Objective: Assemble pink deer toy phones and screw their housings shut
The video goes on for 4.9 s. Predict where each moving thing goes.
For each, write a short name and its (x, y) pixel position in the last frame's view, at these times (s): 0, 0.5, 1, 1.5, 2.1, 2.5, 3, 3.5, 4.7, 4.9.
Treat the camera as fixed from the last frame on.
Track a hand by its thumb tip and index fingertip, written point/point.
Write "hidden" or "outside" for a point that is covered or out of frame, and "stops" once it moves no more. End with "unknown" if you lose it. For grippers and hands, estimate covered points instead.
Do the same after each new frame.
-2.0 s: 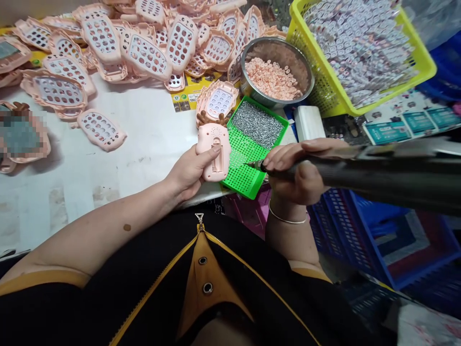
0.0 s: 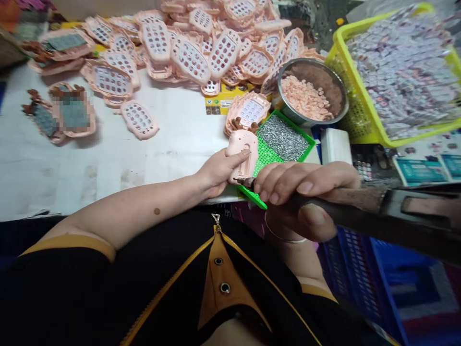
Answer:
pink deer toy phone: (243, 155) (219, 161) (186, 214) outside hidden hidden hidden hidden hidden hidden
electric screwdriver: (364, 207) hidden hidden hidden hidden (303, 234) stops
pink antlered housing with circuit board: (74, 111) (74, 111) (74, 111) (74, 111) (82, 120) (73, 116) (151, 166) (146, 162) (119, 166) (126, 168)
pink keypad front shell: (249, 111) (249, 111) (249, 111) (249, 111) (249, 111) (249, 111) (249, 111) (251, 113) (166, 159) (179, 160)
left hand: (256, 149)/(253, 157) (230, 151)/(227, 150) (160, 264)/(184, 213) outside/(9, 240) (108, 130)/(67, 99) (99, 129)/(48, 79) (143, 149)/(166, 138) (123, 127)/(169, 148) (91, 129)/(142, 138) (95, 131)/(153, 137)

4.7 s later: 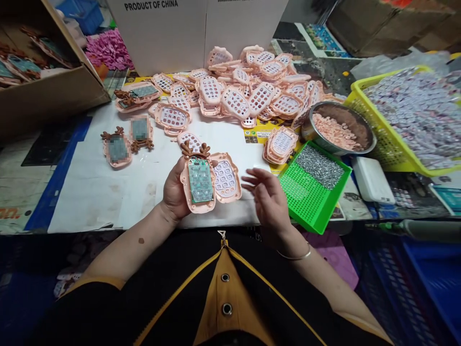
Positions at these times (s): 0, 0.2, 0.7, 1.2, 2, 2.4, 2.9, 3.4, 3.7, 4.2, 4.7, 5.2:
pink antlered housing with circuit board: (200, 182) (206, 184) (212, 180) (224, 171) (232, 170) (235, 172) (236, 184) (241, 185) (244, 184) (252, 175) (239, 175) (227, 170)
pink keypad front shell: (225, 178) (228, 179) (227, 183) (218, 176) (221, 174) (222, 176) (220, 185) (225, 186) (226, 185) (235, 173) (229, 173) (210, 169)
left hand: (189, 152)/(212, 159) (194, 154)/(220, 159) (208, 159)/(216, 163) (237, 174)/(220, 159) (243, 179)/(231, 156) (248, 178)/(233, 155) (234, 177)/(228, 173) (240, 186)/(236, 173) (248, 184)/(239, 173) (251, 185)/(242, 163) (248, 182)/(236, 171) (205, 152)/(223, 153)
right hand: (255, 184)/(248, 170) (248, 173)/(217, 177) (238, 191)/(219, 180) (213, 198)/(214, 174) (215, 201)/(217, 175) (216, 203)/(216, 177) (230, 196)/(219, 196) (237, 193)/(230, 198) (236, 195)/(228, 188) (248, 183)/(238, 174) (242, 178)/(229, 175) (211, 197)/(212, 169)

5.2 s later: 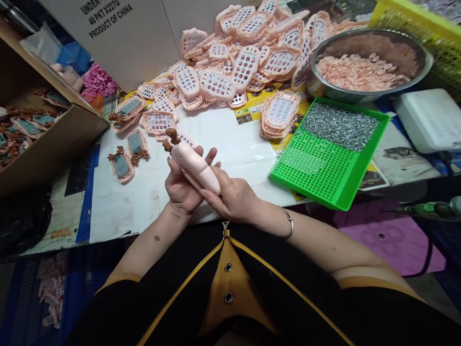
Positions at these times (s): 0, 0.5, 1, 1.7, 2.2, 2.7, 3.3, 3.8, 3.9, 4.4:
electric screwdriver: (441, 209) (441, 209) (441, 209) outside outside outside hidden outside outside outside
pink antlered housing with circuit board: (193, 169) (215, 164) (270, 176) (293, 179) (294, 178) (295, 179) stops
pink keypad front shell: (199, 166) (219, 162) (272, 177) (294, 181) (295, 180) (295, 181) stops
left hand: (174, 155)/(200, 149) (203, 145)/(215, 146) (281, 166)/(283, 158) (315, 169)/(308, 164) (317, 168)/(309, 165) (317, 170)/(308, 165) (318, 171)/(311, 166) (321, 171)/(313, 167) (319, 172)/(312, 168) (312, 175)/(307, 171)
right hand: (196, 196)/(198, 166) (212, 186)/(213, 185) unknown

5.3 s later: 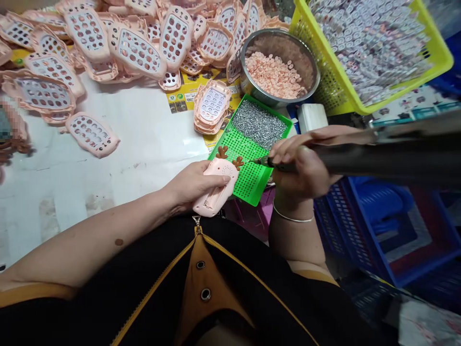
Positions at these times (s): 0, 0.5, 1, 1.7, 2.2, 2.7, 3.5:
electric screwdriver: (356, 167) (358, 179) (338, 168) (385, 166) (371, 147) (364, 137) (376, 230)
pink antlered housing with circuit board: (216, 186) (216, 188) (214, 188) (214, 180) (214, 165) stops
pink keypad front shell: (217, 188) (216, 190) (215, 190) (215, 182) (215, 167) stops
left hand: (232, 181)/(229, 176) (235, 181)/(230, 178) (235, 182)/(229, 180) (230, 169)/(230, 164) (223, 157)/(225, 147) (227, 156)/(227, 146) (230, 156)/(224, 146)

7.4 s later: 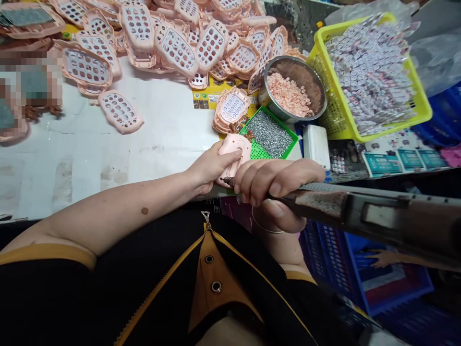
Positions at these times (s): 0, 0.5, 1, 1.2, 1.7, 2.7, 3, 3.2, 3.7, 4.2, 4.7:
pink antlered housing with circuit board: (234, 158) (195, 149) (128, 175) (124, 176) (110, 188) outside hidden hidden hidden hidden hidden
pink keypad front shell: (235, 159) (195, 152) (140, 175) (130, 175) (110, 189) outside hidden hidden hidden hidden hidden
pink antlered housing with circuit board: (9, 115) (9, 115) (9, 115) (9, 115) (9, 115) (9, 115) (19, 125) outside (115, 158) (132, 166) (124, 166)
left hand: (245, 152)/(243, 146) (197, 118)/(206, 127) (114, 121)/(140, 158) (79, 121)/(123, 147) (94, 168)/(138, 158) outside (53, 142)/outside (27, 140)/outside (128, 177)/(81, 132) (98, 141)/(153, 151) (92, 145)/(143, 152)

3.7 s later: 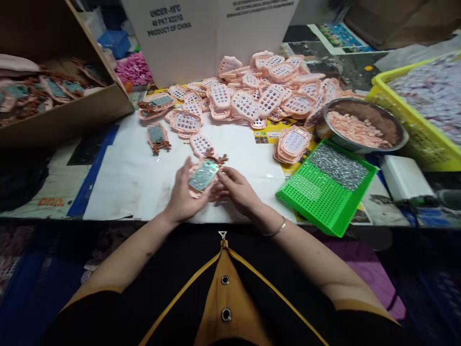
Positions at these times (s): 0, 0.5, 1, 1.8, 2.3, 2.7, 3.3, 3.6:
pink antlered housing with circuit board: (203, 176) (223, 182) (214, 181) (203, 173) (212, 181) (206, 171) (226, 177) (229, 178)
pink keypad front shell: (295, 142) (295, 142) (293, 139) (223, 174) (233, 180) (235, 180) stops
left hand: (210, 191)/(189, 157) (212, 162)/(239, 171) (206, 165)/(227, 172) (191, 151)/(213, 154) (204, 163)/(223, 164) (212, 160)/(216, 160) (237, 187)/(229, 166) (245, 189)/(237, 165)
right hand: (213, 173)/(214, 173) (263, 157)/(261, 161) (292, 152)/(287, 154) (234, 196)/(233, 183) (249, 172)/(217, 180) (245, 186)/(221, 181) (226, 195)/(221, 184) (223, 198)/(222, 183)

